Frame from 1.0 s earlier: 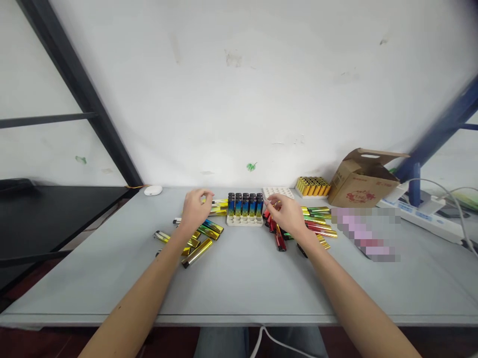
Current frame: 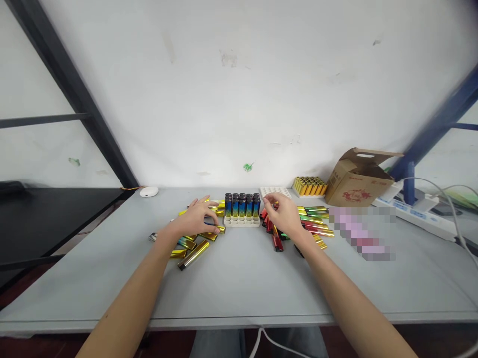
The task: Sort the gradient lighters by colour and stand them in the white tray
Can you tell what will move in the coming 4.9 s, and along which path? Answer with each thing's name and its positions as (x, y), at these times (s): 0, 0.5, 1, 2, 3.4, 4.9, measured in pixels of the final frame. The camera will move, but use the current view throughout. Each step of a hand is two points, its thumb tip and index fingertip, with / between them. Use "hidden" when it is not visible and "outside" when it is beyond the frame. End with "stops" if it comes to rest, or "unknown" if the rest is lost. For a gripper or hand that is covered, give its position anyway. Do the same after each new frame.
blue-to-gold gradient lighter: (214, 226) (220, 207) (238, 205) (232, 212) (229, 215) (232, 216)
left hand: (221, 231)/(215, 229) (221, 199)/(218, 202) (234, 206)/(234, 202) (239, 211)/(241, 209) (228, 200)/(231, 217) (227, 202)/(238, 214)
right hand: (267, 201)/(264, 202) (252, 212)/(248, 210) (247, 213)/(245, 210) (289, 183)/(257, 184) (287, 186)/(265, 186) (293, 183)/(272, 182)

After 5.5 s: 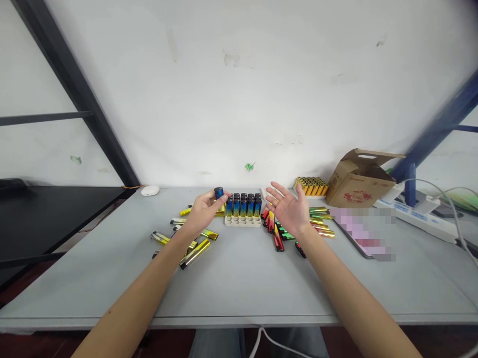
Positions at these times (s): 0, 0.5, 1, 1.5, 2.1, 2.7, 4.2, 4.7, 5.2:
blue-to-gold gradient lighter: (219, 195) (227, 206) (229, 211) stops
blue-to-gold gradient lighter: hidden hidden hidden hidden hidden (202, 210) (213, 203) (219, 205) (221, 207)
left hand: (228, 196)/(229, 196) (234, 208)/(228, 202) (235, 212)/(230, 206) (233, 211)/(228, 200) (201, 204)/(205, 198) (200, 214)/(206, 206) (213, 186)/(224, 197) (218, 189)/(222, 204) (224, 201)/(224, 209)

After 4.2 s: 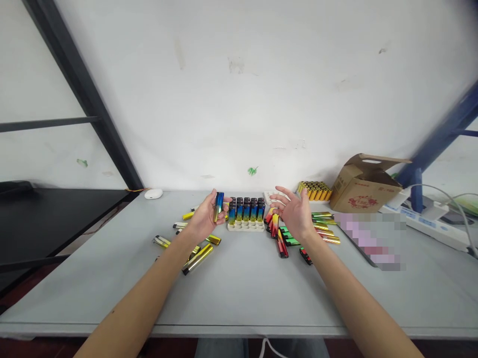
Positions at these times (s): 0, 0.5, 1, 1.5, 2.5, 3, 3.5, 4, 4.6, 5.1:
blue-to-gold gradient lighter: (218, 207) (224, 209) (226, 211) (229, 213) (246, 230) (253, 209) (245, 216) stops
left hand: (218, 189)/(228, 200) (223, 193)/(227, 208) (229, 205)/(228, 213) (232, 206)/(231, 215) (257, 239)/(260, 241) (228, 200)/(230, 201) (234, 216)/(245, 212) stops
right hand: (305, 186)/(278, 188) (305, 185)/(276, 189) (302, 186)/(276, 189) (300, 186)/(275, 190) (252, 228)/(248, 222) (260, 207)/(261, 202) (248, 218)/(248, 213) stops

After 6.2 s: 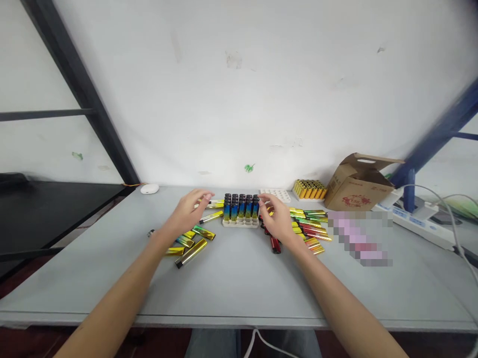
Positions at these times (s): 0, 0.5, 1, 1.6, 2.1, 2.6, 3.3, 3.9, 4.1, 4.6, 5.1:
blue-to-gold gradient lighter: (184, 242) (184, 242) (190, 222) (248, 201) (249, 208) (233, 209) (234, 211) (234, 215) (234, 216) (236, 217) (237, 219)
left hand: (210, 197)/(215, 197) (194, 243)/(195, 242) (206, 223)/(207, 218) (240, 198)/(237, 192) (254, 219)/(255, 219) (241, 202)/(242, 211) (237, 201)/(241, 206) (234, 201)/(238, 214) (235, 204)/(237, 214) (237, 208)/(238, 216) (237, 205)/(241, 218)
right hand: (261, 203)/(258, 198) (262, 205)/(257, 198) (262, 204)/(257, 200) (250, 208)/(249, 204) (253, 205)/(249, 204) (288, 187)/(258, 187) (285, 187)/(262, 191) (288, 186)/(264, 190) stops

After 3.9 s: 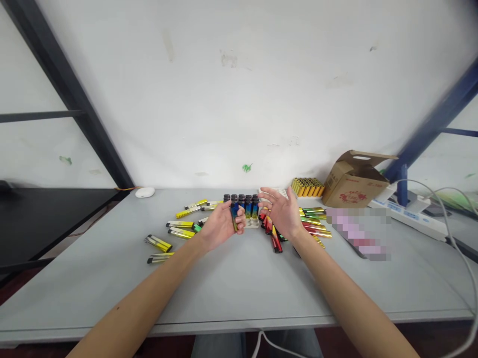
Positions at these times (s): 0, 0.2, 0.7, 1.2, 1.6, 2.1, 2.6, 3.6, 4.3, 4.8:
blue-to-gold gradient lighter: (235, 217) (235, 217) (236, 219) (238, 221) (243, 222) (250, 208) (246, 210) (241, 212) stops
left hand: (233, 202)/(238, 215) (234, 205)/(237, 215) (237, 209)/(239, 218) (237, 206)/(242, 219) (252, 218)/(257, 227) (254, 218)/(258, 228) (229, 203)/(233, 205) (238, 219)/(244, 203) (216, 200)/(220, 194) (210, 210)/(213, 209)
right hand: (288, 185)/(264, 190) (288, 185)/(264, 189) (288, 185)/(263, 190) (288, 184)/(263, 190) (266, 194)/(255, 197) (255, 205)/(253, 203) (252, 207)/(254, 203) (263, 201)/(261, 196) (273, 196)/(267, 199) (272, 195)/(269, 201)

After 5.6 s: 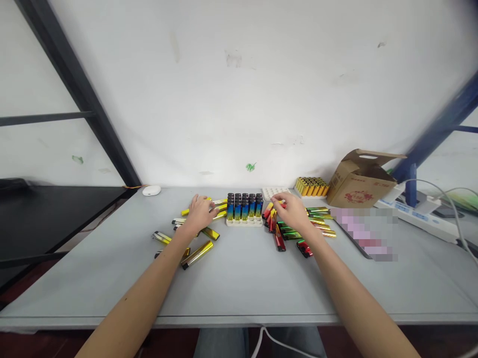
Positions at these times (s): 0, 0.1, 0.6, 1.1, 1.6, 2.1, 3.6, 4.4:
gradient lighter with a shiny gold edge: (220, 207) (220, 207) (217, 206) (217, 206) (212, 188) (254, 208) (278, 204) (273, 210)
left hand: (216, 209)/(215, 210) (217, 209)/(215, 212) (215, 208)/(216, 207) (214, 208)/(216, 208) (212, 189)/(211, 179) (250, 219)/(252, 207) (231, 203)/(235, 200) (232, 204)/(236, 202)
right hand: (274, 200)/(271, 202) (273, 203)/(270, 204) (269, 209)/(267, 206) (269, 208)/(267, 205) (269, 201)/(266, 190) (249, 217)/(246, 210) (278, 195)/(279, 209) (269, 203)/(270, 212)

